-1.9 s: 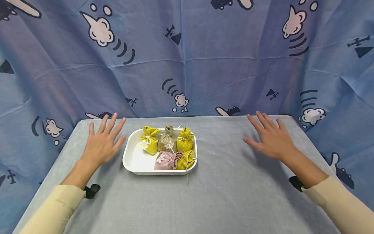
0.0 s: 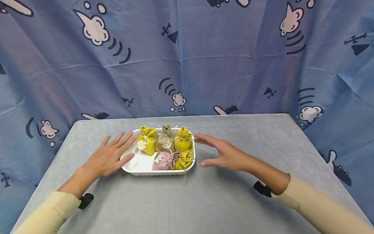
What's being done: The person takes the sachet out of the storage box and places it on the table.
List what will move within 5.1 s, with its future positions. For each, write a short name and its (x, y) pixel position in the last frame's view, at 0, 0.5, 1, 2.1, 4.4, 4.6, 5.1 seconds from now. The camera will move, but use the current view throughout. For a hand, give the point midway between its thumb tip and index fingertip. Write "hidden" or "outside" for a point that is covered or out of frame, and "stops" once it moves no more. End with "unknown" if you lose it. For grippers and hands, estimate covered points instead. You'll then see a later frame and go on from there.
yellow drawstring sachet: (184, 161) (184, 161) (184, 161) (183, 160) (221, 128) (223, 130) (223, 132)
right hand: (203, 150) (193, 154) (189, 155) (187, 152) (231, 117) (234, 119) (234, 122)

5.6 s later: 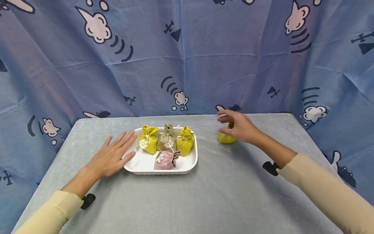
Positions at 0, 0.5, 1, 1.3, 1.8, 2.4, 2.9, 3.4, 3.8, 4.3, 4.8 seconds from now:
yellow drawstring sachet: (185, 142) (185, 142) (185, 142) (185, 142) (185, 142) (184, 142) (184, 144) (187, 138) (191, 131) (202, 123) (210, 123)
right hand: (224, 123) (207, 127) (195, 130) (192, 132) (189, 133) (188, 134) (187, 134) (190, 129) (194, 121) (206, 113) (215, 113)

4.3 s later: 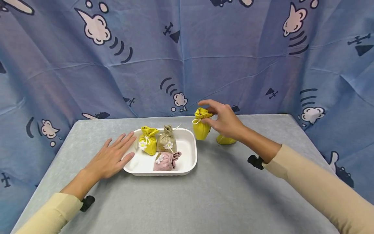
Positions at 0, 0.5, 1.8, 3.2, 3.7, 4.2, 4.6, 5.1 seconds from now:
yellow drawstring sachet: (202, 124) (210, 124) (211, 135) (210, 129) stops
right hand: (206, 114) (214, 114) (218, 123) (191, 140) (182, 150) (173, 156) (172, 155) (171, 152)

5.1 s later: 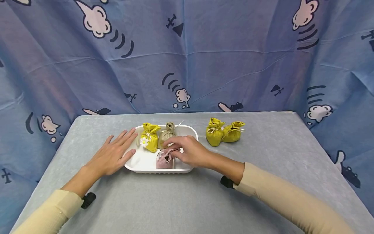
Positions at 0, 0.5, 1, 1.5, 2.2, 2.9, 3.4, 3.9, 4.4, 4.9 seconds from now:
pink drawstring sachet: (165, 159) (167, 158) (175, 155) (181, 146) (195, 140) (213, 138) (214, 150) (209, 154) (208, 158) (208, 158)
right hand: (173, 150) (174, 147) (180, 141) (186, 134) (201, 125) (219, 122) (219, 134) (216, 139) (213, 135) (197, 123)

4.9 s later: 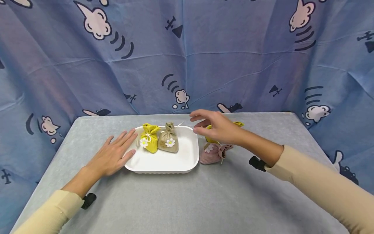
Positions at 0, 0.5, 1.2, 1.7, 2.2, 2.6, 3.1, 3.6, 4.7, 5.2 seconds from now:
beige drawstring sachet: (168, 139) (168, 139) (168, 139) (168, 139) (168, 139) (166, 142) (166, 142) (169, 142) (188, 133) (208, 127)
right hand: (197, 124) (188, 125) (177, 125) (174, 126) (173, 127) (169, 132) (169, 132) (172, 133) (193, 122) (215, 115)

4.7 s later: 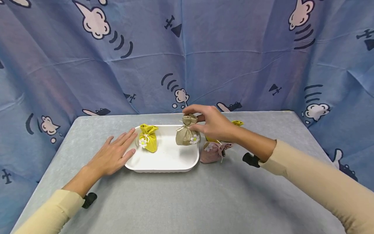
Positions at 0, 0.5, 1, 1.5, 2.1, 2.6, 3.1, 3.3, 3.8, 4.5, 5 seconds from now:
beige drawstring sachet: (188, 132) (207, 125) (227, 125) (236, 127) (242, 134) (241, 142) (240, 144) stops
right hand: (192, 122) (214, 114) (234, 112) (245, 116) (250, 126) (246, 134) (244, 135) (243, 133) (235, 124) (196, 126) (177, 127)

